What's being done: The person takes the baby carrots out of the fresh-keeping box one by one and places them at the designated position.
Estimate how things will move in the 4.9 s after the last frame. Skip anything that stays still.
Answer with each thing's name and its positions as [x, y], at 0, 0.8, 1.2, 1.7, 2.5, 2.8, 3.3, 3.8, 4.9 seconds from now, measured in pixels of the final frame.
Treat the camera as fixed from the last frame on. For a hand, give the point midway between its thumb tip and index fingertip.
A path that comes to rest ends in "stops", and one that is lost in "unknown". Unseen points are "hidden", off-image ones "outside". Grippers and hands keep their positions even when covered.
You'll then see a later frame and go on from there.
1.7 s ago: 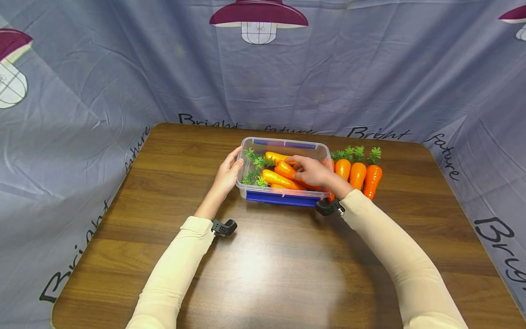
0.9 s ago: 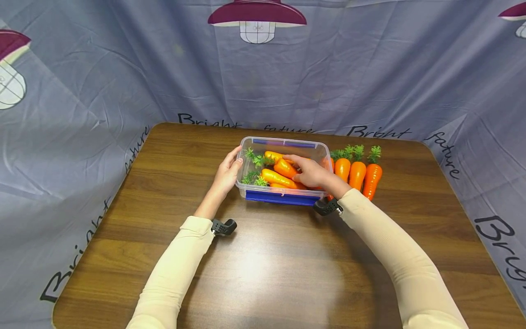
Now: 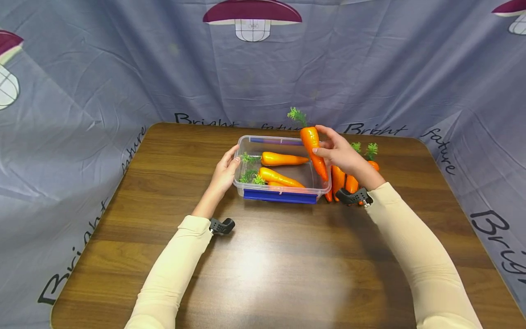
dark orange toy carrot: [314, 151] [352, 159] [369, 169] [381, 177] [383, 184] stops
right hand: [320, 137] [360, 145] [377, 156] [391, 164] [393, 172] [393, 173] [397, 171] [404, 163] [318, 140]

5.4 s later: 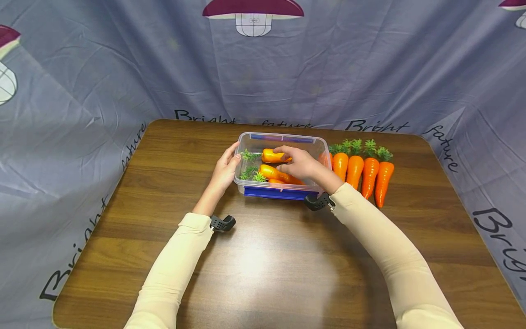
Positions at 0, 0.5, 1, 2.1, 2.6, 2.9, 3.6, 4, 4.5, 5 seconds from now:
light orange toy carrot: [277, 175] [274, 174] [274, 174] [293, 161] [310, 151] [319, 148] [367, 157] [389, 167] [400, 178] [400, 182]
right hand: [280, 160] [274, 168] [275, 168] [293, 150] [314, 137] [329, 132] [380, 142] [403, 154] [410, 165] [410, 169]

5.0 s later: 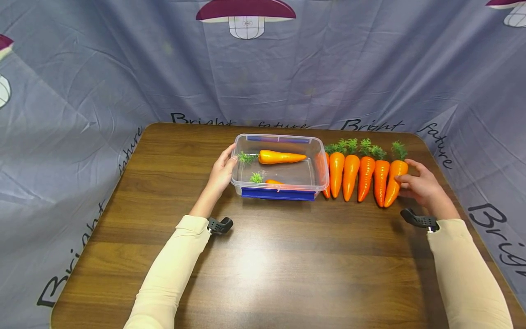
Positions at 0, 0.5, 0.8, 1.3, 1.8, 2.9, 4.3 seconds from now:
right hand: [406, 167] [407, 169] [406, 169] [410, 167] [404, 144] [284, 168] [273, 181]

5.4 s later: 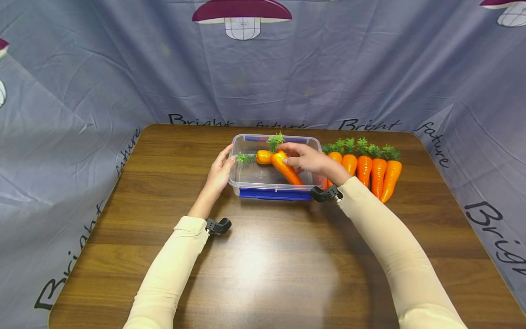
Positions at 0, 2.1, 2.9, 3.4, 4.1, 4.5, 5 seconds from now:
dark orange toy carrot: [286, 169] [396, 169] [406, 179] [406, 184] stops
right hand: [285, 154] [409, 153] [419, 165] [421, 171] stops

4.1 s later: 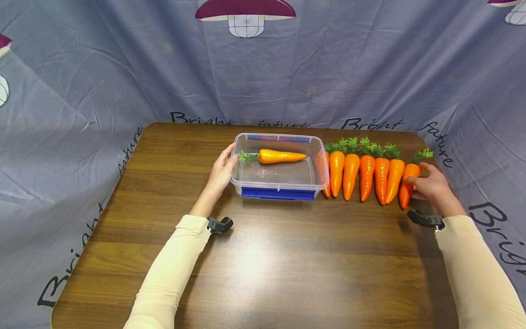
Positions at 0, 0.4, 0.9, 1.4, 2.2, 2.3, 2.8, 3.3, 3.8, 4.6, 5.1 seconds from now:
right hand: [423, 171] [423, 173] [424, 170] [426, 172] [431, 175] [427, 175] [426, 174] [424, 173] [434, 165] [350, 129] [303, 137]

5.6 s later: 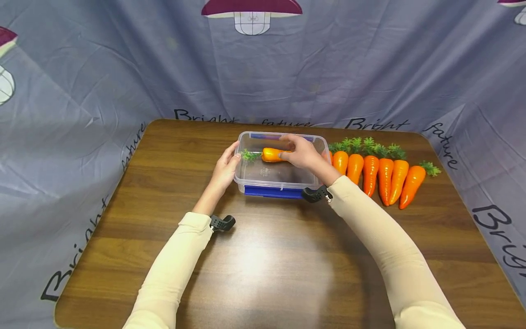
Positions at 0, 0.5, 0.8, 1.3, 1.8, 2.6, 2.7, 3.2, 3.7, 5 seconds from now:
light orange toy carrot: [279, 155] [278, 155] [278, 157] [279, 162] [278, 166] [277, 169] [277, 166] [293, 153] [320, 145] [431, 178]
right hand: [285, 146] [279, 151] [280, 152] [281, 157] [279, 162] [276, 163] [277, 159] [297, 140] [327, 130] [445, 166]

